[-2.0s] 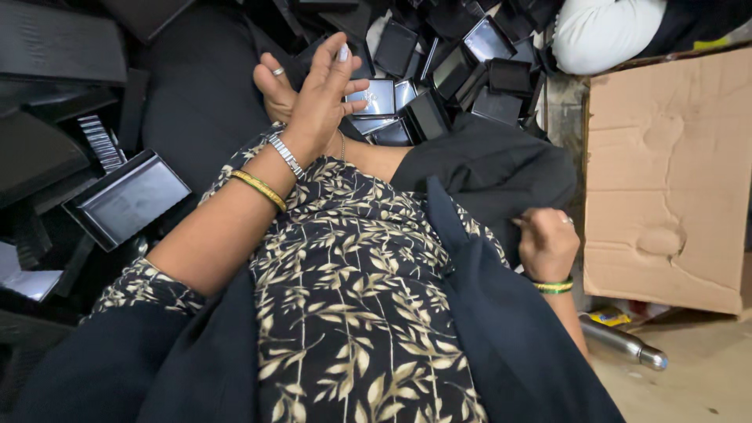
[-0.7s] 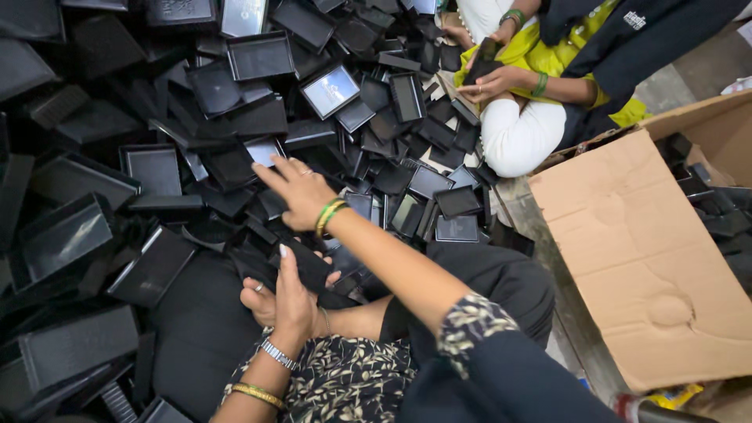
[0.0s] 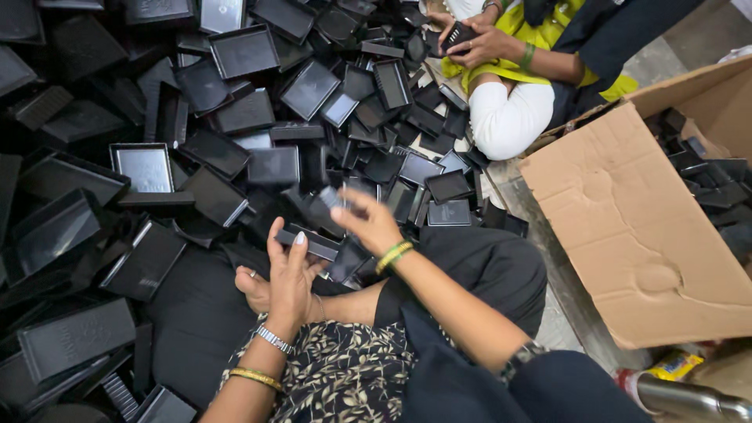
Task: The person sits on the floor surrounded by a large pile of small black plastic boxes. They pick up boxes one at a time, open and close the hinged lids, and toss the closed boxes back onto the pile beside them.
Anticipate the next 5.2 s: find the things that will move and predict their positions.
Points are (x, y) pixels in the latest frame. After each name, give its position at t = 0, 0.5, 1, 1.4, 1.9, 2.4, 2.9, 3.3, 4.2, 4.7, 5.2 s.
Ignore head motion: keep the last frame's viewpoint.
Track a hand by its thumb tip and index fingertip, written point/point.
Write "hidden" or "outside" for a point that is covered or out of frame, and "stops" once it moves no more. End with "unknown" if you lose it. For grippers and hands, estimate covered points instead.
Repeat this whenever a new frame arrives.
black plastic box tray: (308, 244) (312, 243) (443, 201) hidden hidden hidden hidden hidden hidden hidden hidden
black ribbed box lid: (330, 209) (323, 243) (444, 195) hidden hidden hidden hidden hidden hidden hidden hidden
black plastic box tray: hidden hidden hidden (368, 236) (370, 238) (319, 243) (310, 235) (312, 231) hidden hidden hidden
black ribbed box lid: hidden hidden hidden hidden hidden (340, 204) (340, 211) (322, 217) hidden hidden hidden
left hand: (300, 241)/(284, 218) (314, 245)/(303, 218) (307, 239)/(316, 225) (296, 234)/(302, 217) (307, 240)/(319, 220) (300, 233)/(304, 215) (318, 237)/(292, 211) (327, 237)/(302, 208) (325, 241)/(319, 222) (321, 245)/(309, 223) (320, 249)/(311, 229)
right hand: (336, 216)/(339, 195) (316, 269)/(318, 226) (465, 191)/(463, 190) (450, 169)/(454, 171) (382, 236)/(386, 228) (327, 216)/(332, 197) (355, 219)/(347, 203) (333, 248)/(326, 218) (593, 151)/(585, 154) (359, 232)/(378, 227) (359, 223)/(372, 230)

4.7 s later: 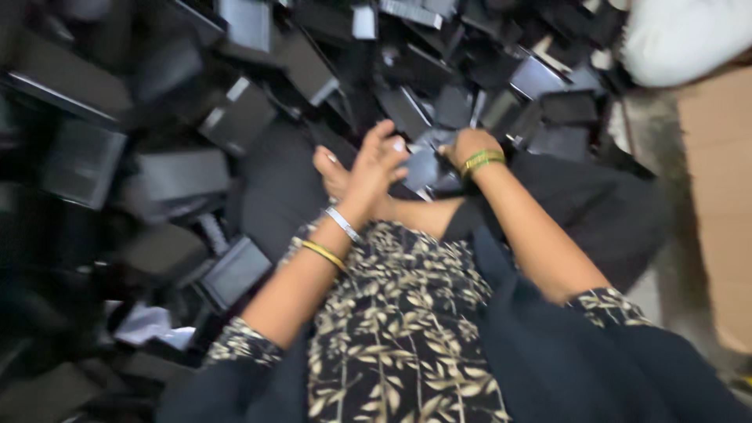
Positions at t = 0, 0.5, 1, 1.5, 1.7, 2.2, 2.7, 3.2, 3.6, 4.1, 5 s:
black plastic box tray: (421, 168) (426, 167) (425, 158) (407, 158) (409, 155) (404, 141) (412, 155) (406, 147) (418, 146) (723, 59) hidden
black ribbed box lid: outside outside outside outside outside (429, 109) (421, 144) (429, 132) (430, 140) (692, 61) hidden
left hand: (402, 149)/(393, 124) (399, 153)/(393, 131) (394, 143)/(399, 136) (389, 140)/(392, 119) (396, 151)/(390, 125) (392, 140)/(386, 117) (401, 143)/(398, 119) (401, 131)/(400, 110) (400, 134)/(408, 117) (376, 135)/(397, 128) (387, 143)/(403, 135)
right hand: (442, 147)/(464, 146) (443, 137)/(456, 149) (432, 131)/(438, 141) (399, 89)/(400, 85) (411, 51)/(415, 10) (444, 120)/(446, 103) (430, 184)/(427, 142) (439, 148)/(434, 125) (420, 165)/(422, 133) (661, 113)/(653, 100) (510, 269)/(508, 269)

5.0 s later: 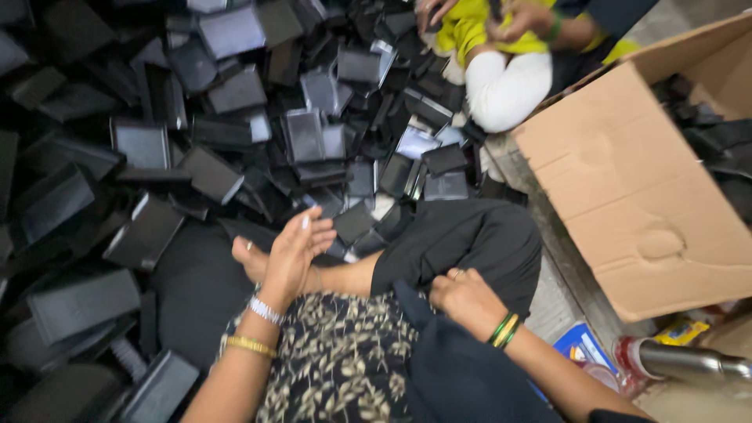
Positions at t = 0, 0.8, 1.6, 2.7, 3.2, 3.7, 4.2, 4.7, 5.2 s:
black plastic box tray: hidden hidden (362, 196) (319, 235) (303, 232) (307, 224) (307, 220) (331, 227) hidden
black ribbed box lid: hidden hidden hidden hidden (332, 139) (322, 186) (321, 205) (334, 218) hidden
left hand: (304, 221)/(318, 211) (312, 223)/(310, 206) (322, 221)/(324, 206) (305, 221)/(329, 222) (296, 225)/(307, 214) (292, 220)/(285, 198) (302, 219)/(282, 193) (303, 219)/(313, 213) (300, 212)/(310, 199)
right hand: (443, 306)/(442, 306) (369, 191)/(367, 187) (378, 206)/(377, 201) (340, 224)/(348, 223) (326, 157)/(338, 150) (350, 184)/(345, 165) (335, 224)/(324, 196) (340, 237)/(334, 223) (642, 114)/(611, 89)

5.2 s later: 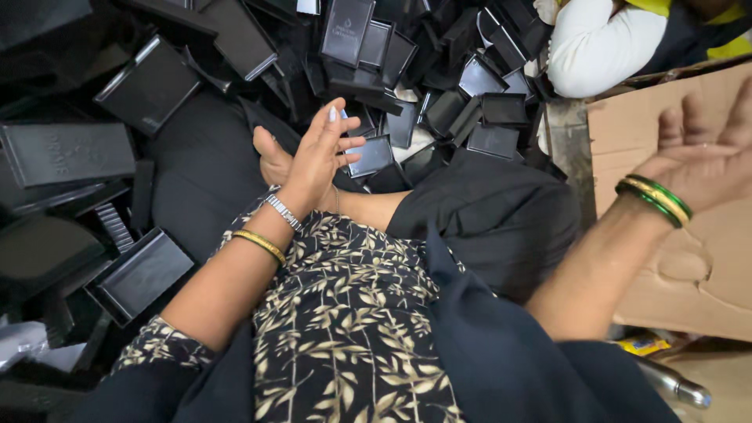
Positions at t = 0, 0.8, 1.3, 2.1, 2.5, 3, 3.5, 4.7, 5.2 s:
black plastic box tray: hidden (352, 137) (347, 142) (344, 136) (339, 131) (335, 127) (331, 123) hidden hidden
black ribbed box lid: hidden hidden hidden (370, 94) (357, 63) (229, 112) (367, 77) hidden hidden
left hand: (330, 115)/(343, 103) (337, 130)/(347, 130) (343, 124)/(351, 115) (335, 124)/(336, 105) (330, 122)/(329, 102) (316, 121)/(304, 94) (329, 116)/(323, 93) (334, 118)/(353, 112) (355, 132)/(355, 120)
right hand: outside/(733, 84) (361, 150)/(362, 123) (395, 70)/(399, 50) (380, 114)/(390, 91) (362, 94)/(383, 27) (229, 140)/(252, 69) (377, 77)/(377, 55) (686, 94)/(663, 77) (388, 103)/(392, 95)

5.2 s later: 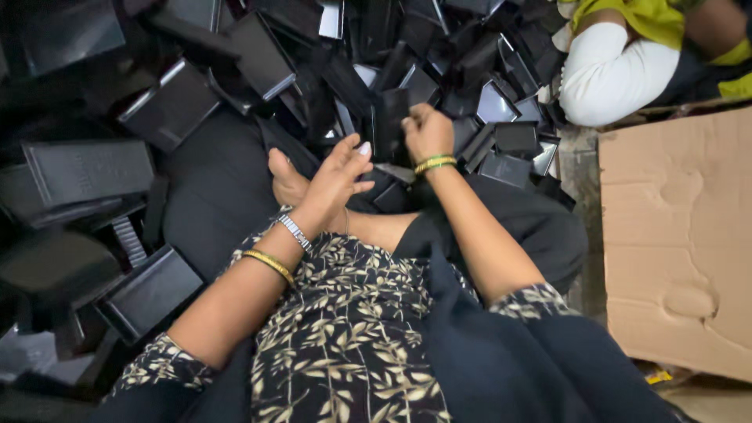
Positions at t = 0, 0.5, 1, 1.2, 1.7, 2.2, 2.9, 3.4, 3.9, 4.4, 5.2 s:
black plastic box tray: (391, 122) (357, 158) (356, 173) (357, 152) (373, 159) (738, 134) hidden hidden hidden hidden hidden
black ribbed box lid: hidden (390, 87) (372, 164) (384, 143) (386, 150) (745, 125) hidden hidden hidden hidden hidden
black plastic box tray: hidden hidden hidden hidden hidden (410, 150) (382, 164) (359, 170) (360, 165) (362, 165) (363, 142)
black ribbed box lid: hidden hidden (398, 88) (398, 88) (398, 88) (398, 88) (398, 88) (398, 88) (401, 98) (373, 137) (375, 144)
left hand: (365, 152)/(366, 138) (332, 134)/(350, 123) (332, 124)/(355, 116) (345, 131)/(351, 114) (368, 144)/(364, 117) (328, 141)/(364, 126) (357, 151)/(363, 138) (324, 133)/(364, 139) (335, 133)/(356, 130) (332, 126)/(362, 121) (362, 138)/(355, 108)
right hand: (399, 123)/(404, 115) (413, 78)/(400, 51) (365, 206)/(383, 169) (390, 169)/(395, 140) (377, 181)/(383, 146) (695, 165)/(676, 143) (377, 168)/(386, 154) (416, 110)/(423, 96) (417, 118)/(417, 112) (409, 147)/(403, 120) (386, 158)/(384, 126)

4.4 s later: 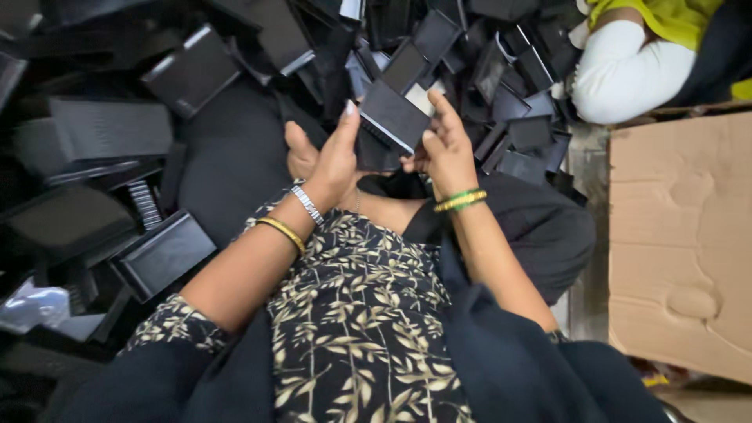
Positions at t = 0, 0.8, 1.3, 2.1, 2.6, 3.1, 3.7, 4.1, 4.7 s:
black plastic box tray: (376, 148) (378, 125) (391, 128) hidden hidden hidden hidden hidden hidden
black plastic box tray: hidden hidden hidden hidden (364, 139) (381, 149) (380, 127) (388, 128) (401, 145)
black ribbed box lid: hidden hidden hidden hidden hidden (392, 21) (395, 117) (397, 116) (406, 137)
left hand: (348, 108)/(377, 105) (378, 121)/(371, 92) (373, 125)/(373, 98) (317, 118)/(358, 103) (375, 125)/(373, 122) (361, 121)/(372, 110) (379, 123)/(377, 95) (387, 122)/(377, 88) (381, 116)/(385, 125)
right hand: (423, 134)/(419, 106) (401, 142)/(399, 111) (393, 152)/(396, 122) (469, 115)/(468, 126) (378, 152)/(377, 149) (383, 47)/(389, 29) (401, 143)/(404, 119) (405, 139)/(403, 108) (411, 153)/(405, 138)

